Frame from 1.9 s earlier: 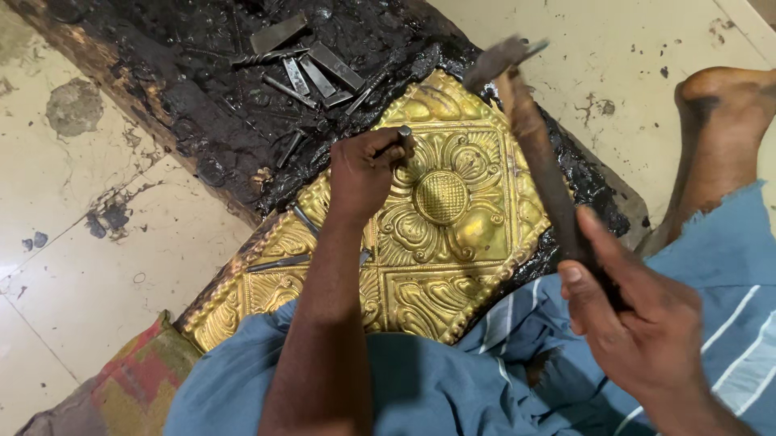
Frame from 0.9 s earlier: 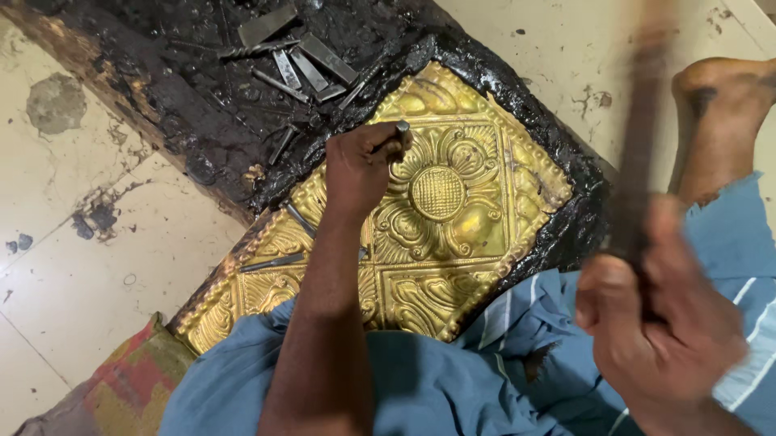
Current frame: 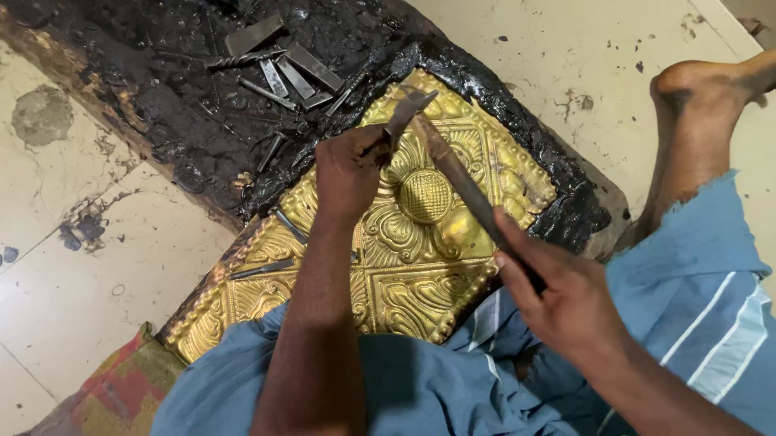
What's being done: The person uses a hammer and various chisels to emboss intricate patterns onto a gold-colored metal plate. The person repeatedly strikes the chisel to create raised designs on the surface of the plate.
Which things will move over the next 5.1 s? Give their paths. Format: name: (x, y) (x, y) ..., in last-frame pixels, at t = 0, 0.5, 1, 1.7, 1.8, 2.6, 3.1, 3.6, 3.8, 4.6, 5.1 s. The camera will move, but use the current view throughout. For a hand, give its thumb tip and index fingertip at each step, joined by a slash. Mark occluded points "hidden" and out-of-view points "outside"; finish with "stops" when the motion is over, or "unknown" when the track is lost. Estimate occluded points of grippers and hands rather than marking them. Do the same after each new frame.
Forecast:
small hammer with long dark handle: (467, 188) (597, 195) (540, 205) (587, 162) (640, 175) (492, 190) (607, 158) (489, 185) (637, 152) (487, 179) (579, 169)
thin steel punch: (386, 139) (379, 116) (417, 135) (417, 131) (415, 138) (401, 140) (404, 133) (397, 139) (400, 138) (388, 137) (316, 106)
left hand: (379, 143)/(383, 123) (386, 130)/(391, 110) (407, 142)/(428, 139) (407, 140)/(418, 142) (404, 144)/(421, 141) (400, 140)/(417, 129) (400, 148)/(405, 149) (399, 142)/(408, 132) (398, 152)/(403, 145) (390, 142)/(402, 133) (327, 113)/(331, 106)
right hand: (514, 262)/(523, 215) (590, 294)/(618, 243) (547, 292)/(568, 242) (577, 262)/(606, 216) (602, 266)/(642, 215) (526, 272)/(534, 224) (574, 259)/(598, 217) (524, 257)/(526, 203) (577, 249)/(603, 199) (530, 256)/(531, 201) (598, 271)/(612, 222)

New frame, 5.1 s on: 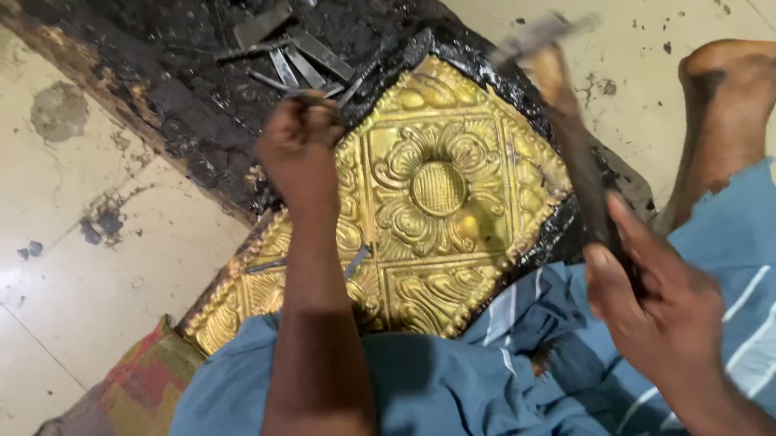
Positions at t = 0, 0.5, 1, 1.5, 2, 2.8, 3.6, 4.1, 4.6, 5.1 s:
small hammer with long dark handle: (580, 157) (554, 267) (541, 251) (528, 217) (438, 26) (401, 2) outside outside stops
ball-peen hammer with brown wooden handle: hidden outside outside outside outside outside outside outside (534, 296) (540, 287)
thin steel punch: (310, 102) (280, 114) (270, 82) stops
wide flat steel chisel: (323, 56) (323, 56) (323, 56) (323, 56) (323, 56) (323, 56) (323, 56) (323, 56) (342, 85) (360, 112)
left hand: (321, 109)/(325, 101) (277, 106)/(276, 109) (244, 108)/(219, 92) (183, 172)/(160, 144) (217, 137)/(204, 119) (210, 137)/(197, 119) (329, 142)/(334, 88) (303, 139)/(325, 85) (339, 99)/(346, 87) (371, 117)/(369, 91)
right hand: (600, 263)/(615, 211) (573, 324)/(567, 296) (562, 310)/(561, 282) (545, 267)/(548, 233) (476, 53)/(465, 27) (421, 16)/outside outside outside (536, 296)/(520, 283) (539, 312)/(537, 303)

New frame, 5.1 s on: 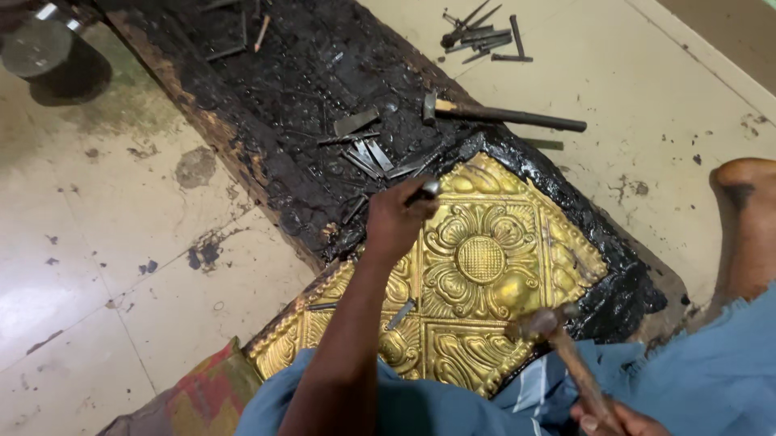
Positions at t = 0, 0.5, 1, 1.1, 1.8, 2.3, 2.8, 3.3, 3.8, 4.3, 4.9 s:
ball-peen hammer with brown wooden handle: (580, 375) (642, 147) (643, 93) (677, 187) (518, 171) (589, 140) (694, 190) (738, 259) (547, 186) (508, 224) (548, 187)
wide flat steel chisel: (426, 193) (423, 196) (426, 200) (427, 195) (427, 203) (426, 203) (438, 214) (436, 208) (435, 207) (441, 209) (437, 193)
left hand: (434, 198)/(435, 178) (418, 205)/(432, 185) (422, 199)/(437, 186) (421, 203)/(433, 182) (421, 207)/(431, 193) (422, 211)/(438, 204) (423, 212)/(439, 197) (426, 215)/(442, 194) (417, 215)/(437, 216) (434, 216)/(441, 197) (434, 193)/(430, 179)
right hand: (581, 408)/(579, 399) (654, 253)/(646, 234) (611, 200)/(610, 173) (584, 202)/(593, 164) (533, 240)/(537, 209) (578, 253)/(589, 224) (591, 261)/(593, 246) (618, 255)/(635, 234) (560, 254)/(560, 232) (549, 262)/(549, 241) (568, 257)/(561, 228)

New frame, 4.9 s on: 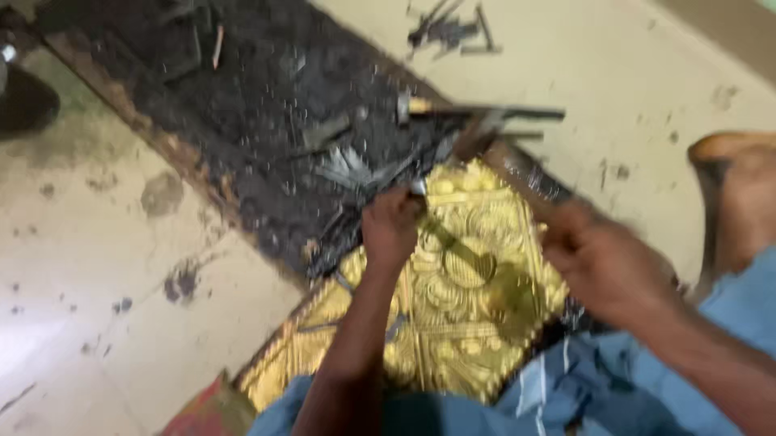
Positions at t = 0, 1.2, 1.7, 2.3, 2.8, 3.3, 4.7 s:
ball-peen hammer with brown wooden handle: (524, 179) (490, 221) (511, 201) (665, 97) (549, 178) (462, 214) (470, 230)
wide flat steel chisel: (415, 194) (423, 207) (420, 205) (420, 209) (380, 196) (404, 214) (396, 225)
left hand: (412, 195)/(406, 181) (421, 213)/(431, 204) (411, 208)/(424, 186) (408, 215)/(421, 207) (382, 203)/(388, 181) (409, 210)/(406, 196) (403, 226)/(395, 219)
right hand: (551, 245)/(541, 217) (535, 246)/(538, 230) (536, 261)/(538, 247) (594, 214)/(597, 206) (525, 240)/(538, 221) (515, 251)/(514, 239) (510, 267)/(505, 244)

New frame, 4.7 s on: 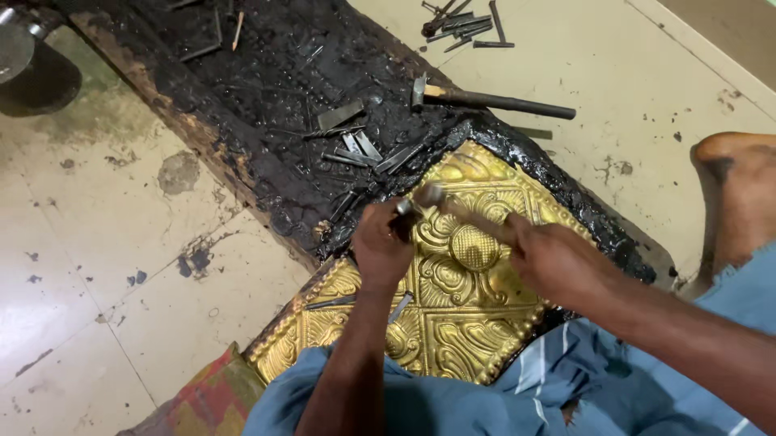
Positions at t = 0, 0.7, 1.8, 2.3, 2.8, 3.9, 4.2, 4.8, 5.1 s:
ball-peen hammer with brown wooden handle: (477, 220) (630, 163) (720, 165) hidden hidden (510, 175) (471, 212) (501, 189) (478, 217)
wide flat steel chisel: (403, 213) (416, 218) (413, 185) (411, 177) (419, 173) (413, 199) (409, 201) (415, 210) (419, 206)
left hand: (409, 215)/(401, 207) (410, 216)/(415, 207) (415, 192)/(408, 178) (410, 190)/(408, 175) (413, 191)/(413, 176) (403, 193)/(412, 173) (405, 206)/(412, 189) (413, 205)/(412, 189) (414, 206)/(419, 198)
right hand: (514, 258)/(510, 235) (561, 225)/(569, 207) (604, 178)/(610, 151) (626, 156)/(630, 130) (572, 202)/(576, 176) (535, 219)/(532, 197) (524, 232)/(516, 202) (535, 232)/(533, 209) (529, 267)/(526, 251)

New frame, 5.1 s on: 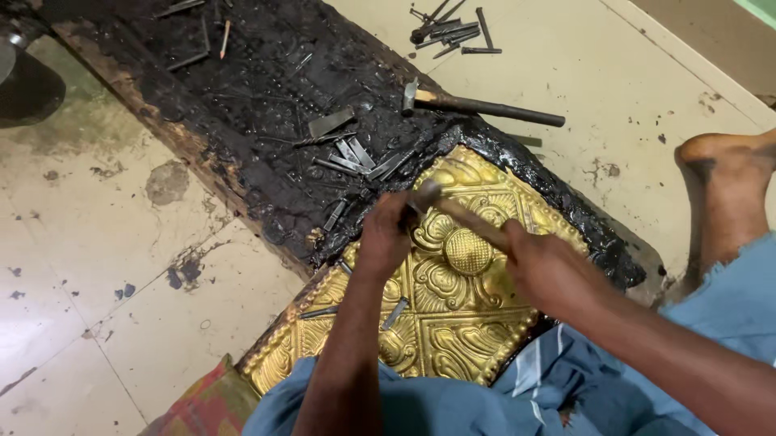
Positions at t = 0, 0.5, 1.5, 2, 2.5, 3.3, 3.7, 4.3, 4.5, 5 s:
small hammer with long dark handle: (484, 108) (484, 108) (484, 108) (484, 108) (484, 108) (484, 108) (484, 108) (484, 108) (484, 108) (466, 98)
ball-peen hammer with brown wooden handle: (470, 223) (506, 197) (567, 124) (611, 147) (496, 207) (487, 207) (592, 161) (619, 157) (580, 131) (580, 131)
wide flat steel chisel: (412, 212) (404, 196) (413, 187) (405, 207) (405, 207) (410, 213) (339, 171) (273, 182) (283, 187) (280, 186)
left hand: (407, 212)/(412, 204) (397, 204)/(411, 182) (405, 204)/(414, 181) (398, 207)/(409, 200) (411, 211)/(403, 195) (401, 212)/(408, 206) (352, 181)/(344, 175) (285, 193)/(271, 190) (288, 200)/(264, 184) (335, 195)/(342, 193)
right hand: (520, 271)/(518, 256) (522, 239)/(523, 216) (566, 220)/(570, 199) (548, 216)/(561, 200) (520, 242)/(516, 203) (500, 252)/(511, 236) (599, 217)/(609, 203) (631, 184)/(646, 172) (593, 139)/(615, 116) (509, 120)/(515, 106)

